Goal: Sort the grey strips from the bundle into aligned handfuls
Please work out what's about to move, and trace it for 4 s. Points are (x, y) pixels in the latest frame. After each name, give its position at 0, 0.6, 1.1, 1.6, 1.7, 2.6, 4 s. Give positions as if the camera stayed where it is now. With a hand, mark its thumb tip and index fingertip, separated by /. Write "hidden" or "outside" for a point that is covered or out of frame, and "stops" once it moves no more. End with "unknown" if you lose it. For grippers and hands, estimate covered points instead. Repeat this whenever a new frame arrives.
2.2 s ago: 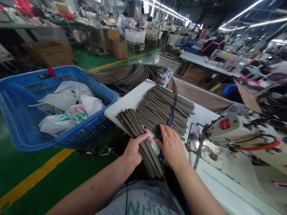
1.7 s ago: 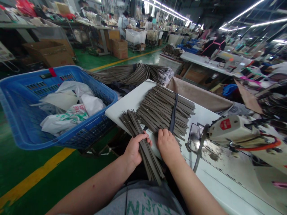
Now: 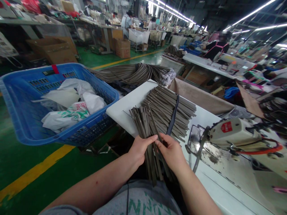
handful of grey strips: (149, 144) (144, 143) (144, 143) (143, 143) (143, 143) (143, 143) (140, 139)
left hand: (158, 136)/(156, 135) (151, 134)/(148, 131) (151, 135)/(148, 133) (152, 134)/(148, 133) (152, 134)/(147, 133) (152, 135)/(148, 133) (147, 131)/(143, 128)
right hand: (156, 139)/(154, 137) (160, 135)/(160, 132) (163, 131)/(162, 130) (157, 138)/(158, 138) (158, 137)/(157, 138) (162, 133)/(162, 130) (168, 124)/(168, 124)

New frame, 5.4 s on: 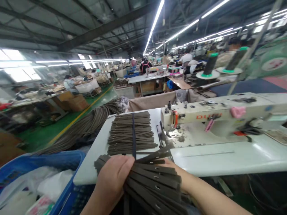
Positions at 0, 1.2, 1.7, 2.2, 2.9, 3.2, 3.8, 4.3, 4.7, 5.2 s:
handful of grey strips: (137, 179) hidden hidden outside hidden hidden hidden hidden hidden hidden
black fabric tie strap: (134, 143) (134, 143) (134, 143) (134, 143) (134, 143) (128, 141) (141, 123) (140, 132) stops

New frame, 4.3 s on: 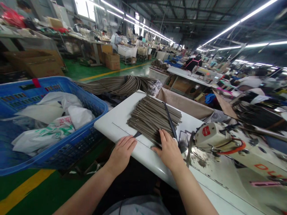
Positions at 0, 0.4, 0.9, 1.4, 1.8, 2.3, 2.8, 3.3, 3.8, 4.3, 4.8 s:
handful of grey strips: hidden (150, 131) (149, 135) (151, 140) (152, 151) (153, 156) (152, 157) (151, 156) (147, 158) (137, 155) (135, 157)
left hand: (131, 147)/(138, 142) (127, 148)/(135, 145) (144, 154)/(146, 149) (148, 152)/(146, 145) (151, 145)/(150, 145) (150, 145)/(149, 146) (150, 147)/(147, 147) (150, 146)/(150, 147) (156, 149)/(150, 151) (141, 142)/(141, 143) (142, 144)/(143, 143)
right hand: (156, 143)/(159, 132) (156, 141)/(155, 137) (156, 142)/(155, 142) (155, 145)/(154, 145) (150, 148)/(148, 151) (151, 155)/(150, 154) (154, 155)/(153, 152) (155, 154)/(154, 157) (149, 157)/(149, 155) (158, 138)/(159, 132) (156, 141)/(157, 134)

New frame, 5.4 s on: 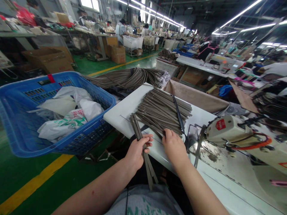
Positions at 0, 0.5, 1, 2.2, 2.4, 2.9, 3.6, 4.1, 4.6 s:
left hand: (150, 138)/(151, 135) (158, 138)/(153, 139) (156, 139)/(152, 138) (155, 134)/(152, 135) (154, 134)/(151, 137) (151, 134)/(150, 136) stops
right hand: (165, 136)/(163, 134) (156, 144)/(154, 149) (157, 143)/(158, 150) (162, 145)/(157, 141) (160, 143)/(157, 143) (164, 144)/(163, 144) (163, 142)/(163, 138) (164, 142)/(163, 141) (162, 136)/(161, 134)

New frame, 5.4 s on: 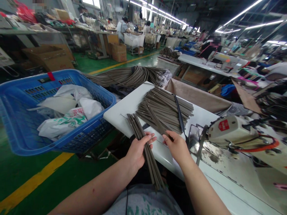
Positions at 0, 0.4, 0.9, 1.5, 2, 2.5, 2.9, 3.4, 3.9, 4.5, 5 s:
right hand: (164, 135)/(162, 134) (161, 141)/(161, 142) (166, 135)/(167, 130) (167, 134)/(166, 132) (165, 136)/(163, 137) (168, 138)/(167, 132) (168, 137)/(167, 134) (165, 138)/(165, 137) (156, 148)/(155, 150) (165, 141)/(163, 138) (165, 143)/(163, 143)

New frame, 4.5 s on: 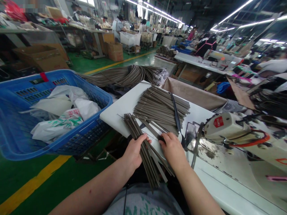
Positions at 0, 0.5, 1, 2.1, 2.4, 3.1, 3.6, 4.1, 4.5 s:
right hand: (162, 140)/(161, 136) (162, 141)/(161, 141) (158, 147)/(152, 140) (161, 133)/(160, 136) (162, 133)/(160, 137) (161, 141)/(160, 141) (155, 141)/(153, 142) (160, 139)/(160, 135) (161, 140)/(159, 138)

